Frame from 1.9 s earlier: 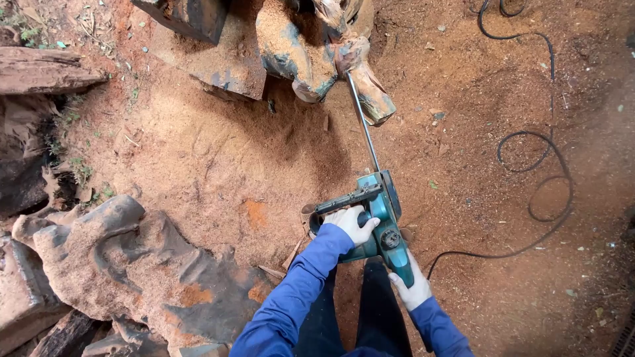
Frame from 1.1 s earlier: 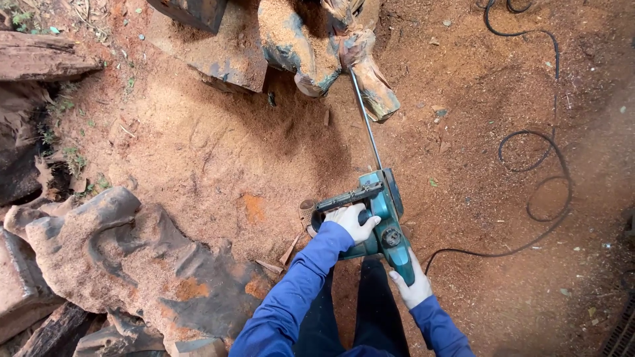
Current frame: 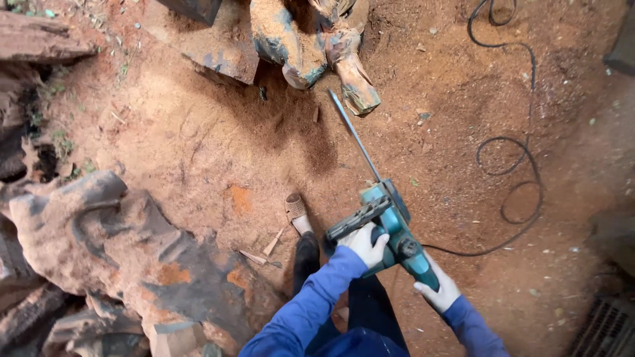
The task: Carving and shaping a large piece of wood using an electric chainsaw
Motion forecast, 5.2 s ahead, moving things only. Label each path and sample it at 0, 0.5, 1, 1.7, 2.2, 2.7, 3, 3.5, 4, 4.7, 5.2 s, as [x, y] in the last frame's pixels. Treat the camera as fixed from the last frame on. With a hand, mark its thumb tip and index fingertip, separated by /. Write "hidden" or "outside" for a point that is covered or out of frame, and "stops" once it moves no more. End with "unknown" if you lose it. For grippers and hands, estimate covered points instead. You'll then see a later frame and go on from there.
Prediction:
teal electric chainsaw: [388, 217] [419, 213] [413, 207] [409, 205] [406, 202] [407, 203] [407, 203] [405, 202] [400, 215] [389, 210] [379, 209]
left hand: [387, 236]/[375, 228] [420, 233]/[406, 225] [427, 223]/[406, 222] [423, 220]/[404, 221] [417, 216]/[399, 216] [421, 218]/[402, 219] [421, 217]/[403, 218] [418, 216]/[398, 216] [409, 228]/[391, 234] [392, 224]/[376, 225] [382, 223]/[364, 218]
right hand: [414, 283]/[423, 250] [451, 278]/[457, 245] [440, 268]/[442, 234] [438, 265]/[439, 232] [433, 262]/[438, 228] [434, 263]/[437, 231] [435, 262]/[436, 231] [432, 262]/[436, 230] [434, 277]/[436, 243] [410, 278]/[419, 251] [396, 279]/[411, 247]

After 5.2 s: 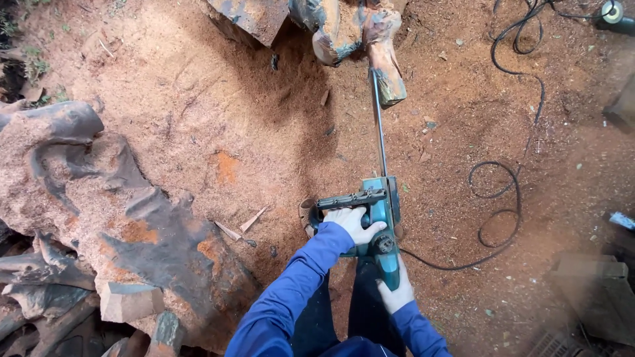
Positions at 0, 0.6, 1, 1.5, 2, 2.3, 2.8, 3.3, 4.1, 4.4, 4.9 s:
teal electric chainsaw: [379, 209] [374, 203] [373, 200] [367, 214] [374, 227] [367, 226] [455, 185] [476, 143] [416, 121] [414, 120] [418, 134]
left hand: [385, 224]/[364, 215] [376, 215]/[356, 207] [375, 212]/[356, 202] [376, 230]/[357, 225] [375, 258]/[367, 249] [364, 255]/[345, 249] [466, 217]/[440, 206] [543, 143]/[475, 148] [444, 112]/[398, 120] [439, 116]/[392, 124] [424, 134]/[387, 143]
right hand: [380, 282]/[399, 253] [372, 273]/[392, 245] [371, 270]/[391, 243] [375, 286]/[395, 254] [425, 317]/[441, 278] [483, 311]/[505, 282] [506, 285]/[501, 239] [502, 241]/[483, 233] [447, 229]/[442, 242] [438, 228]/[435, 236] [436, 236]/[429, 238]

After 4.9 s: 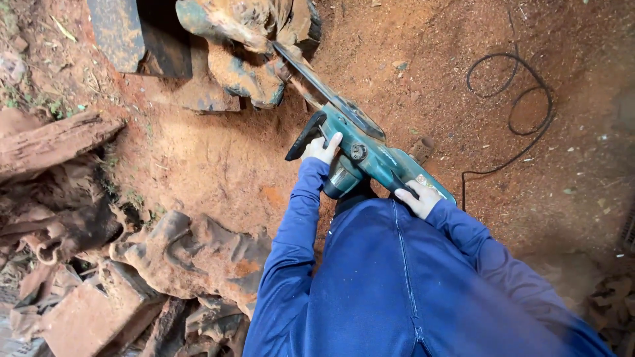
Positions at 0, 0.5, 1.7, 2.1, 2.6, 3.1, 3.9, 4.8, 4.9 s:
teal electric chainsaw: [345, 130] [360, 128] [369, 125] [363, 133] [355, 137] [344, 141] [343, 147] stops
left hand: [342, 135]/[332, 146] [364, 128]/[346, 137] [367, 132]/[358, 144] [360, 140]/[352, 152] [354, 145]/[346, 156] [344, 149]/[334, 159] [340, 154]/[331, 163] [344, 153]/[336, 162] [347, 153]/[337, 162]
right hand: [396, 190]/[401, 190] [423, 185]/[423, 187] [438, 173]/[448, 176] [420, 186]/[427, 184] [406, 194]/[415, 191] [392, 201]/[399, 198] [384, 209]/[391, 207] [390, 207]/[396, 203] [392, 207]/[398, 203]

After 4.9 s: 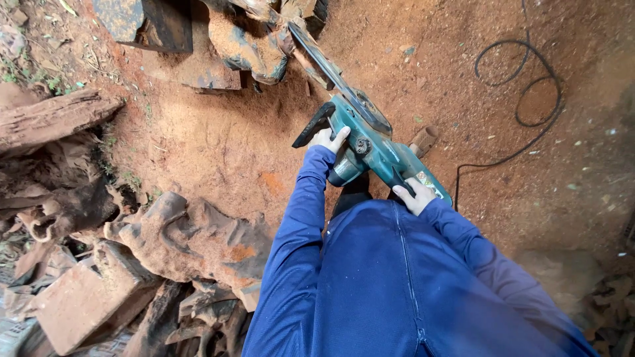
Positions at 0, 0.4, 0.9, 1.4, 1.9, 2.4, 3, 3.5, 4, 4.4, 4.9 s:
teal electric chainsaw: [349, 124] [368, 117] [330, 88] [314, 76] [312, 72] [311, 73] [305, 74] [299, 84] [289, 94] [282, 99] [280, 122]
left hand: [348, 129]/[338, 140] [369, 125]/[355, 134] [325, 97]/[318, 108] [306, 82]/[304, 99] [305, 75]/[302, 93] [304, 74]/[299, 92] [301, 77]/[291, 90] [294, 86]/[283, 98] [282, 101]/[273, 113] [276, 107]/[269, 116] [280, 141]/[273, 141]
right hand: [393, 188]/[400, 185] [434, 164]/[431, 158] [414, 122]/[414, 127] [398, 117]/[401, 127] [394, 112]/[395, 122] [393, 112]/[398, 118] [379, 119]/[385, 126] [366, 136]/[372, 138] [345, 155]/[354, 157] [335, 160]/[346, 158] [339, 167]/[350, 143]

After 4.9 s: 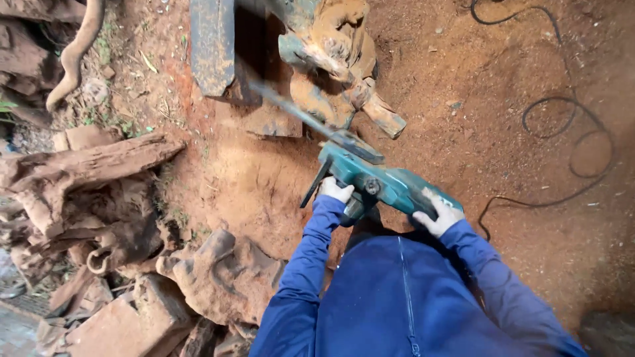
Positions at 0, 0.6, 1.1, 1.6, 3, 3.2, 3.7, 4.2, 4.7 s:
teal electric chainsaw: [352, 169] [339, 202] [374, 219] [367, 177] [336, 150] [333, 150] [337, 156] [340, 161] [345, 165]
left hand: [351, 186]/[343, 186] [346, 213]/[333, 222] [383, 230]/[370, 240] [373, 198]/[360, 197] [329, 154]/[320, 164] [328, 155]/[318, 164] [333, 161]/[319, 171] [339, 168]/[326, 176] [345, 171]/[332, 181]
right hand: [414, 212]/[422, 189] [573, 214]/[577, 210] [583, 151]/[591, 150] [448, 211]/[436, 189] [382, 215]/[389, 217] [376, 216]/[385, 218] [373, 222]/[382, 219] [373, 227]/[380, 225] [378, 231]/[386, 229]

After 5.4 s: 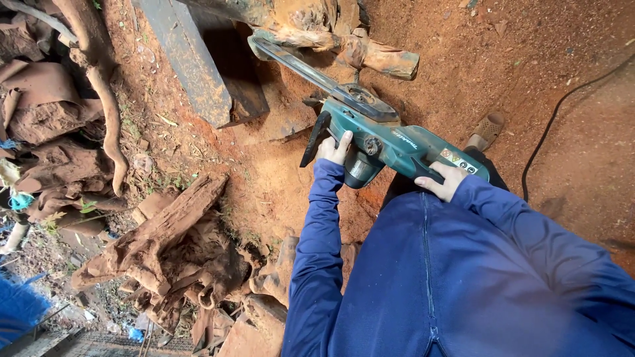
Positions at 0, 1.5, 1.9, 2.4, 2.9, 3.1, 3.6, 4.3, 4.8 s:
teal electric chainsaw: [355, 125] [362, 119] [362, 121] [347, 118] [336, 112] [335, 109] [330, 104] [334, 111] [342, 113]
left hand: [350, 130]/[346, 146] [362, 128]/[352, 139] [356, 131]/[349, 143] [340, 129]/[335, 141] [322, 126]/[323, 133] [317, 124]/[322, 130] [312, 118]/[318, 122] [318, 124]/[320, 132] [330, 126]/[328, 135]
right hand: [417, 178]/[425, 173] [429, 171]/[439, 162] [429, 169]/[442, 159] [417, 168]/[430, 167] [417, 154]/[427, 157] [425, 146]/[430, 149] [415, 145]/[422, 149] [418, 151]/[425, 154] [421, 155]/[430, 160]

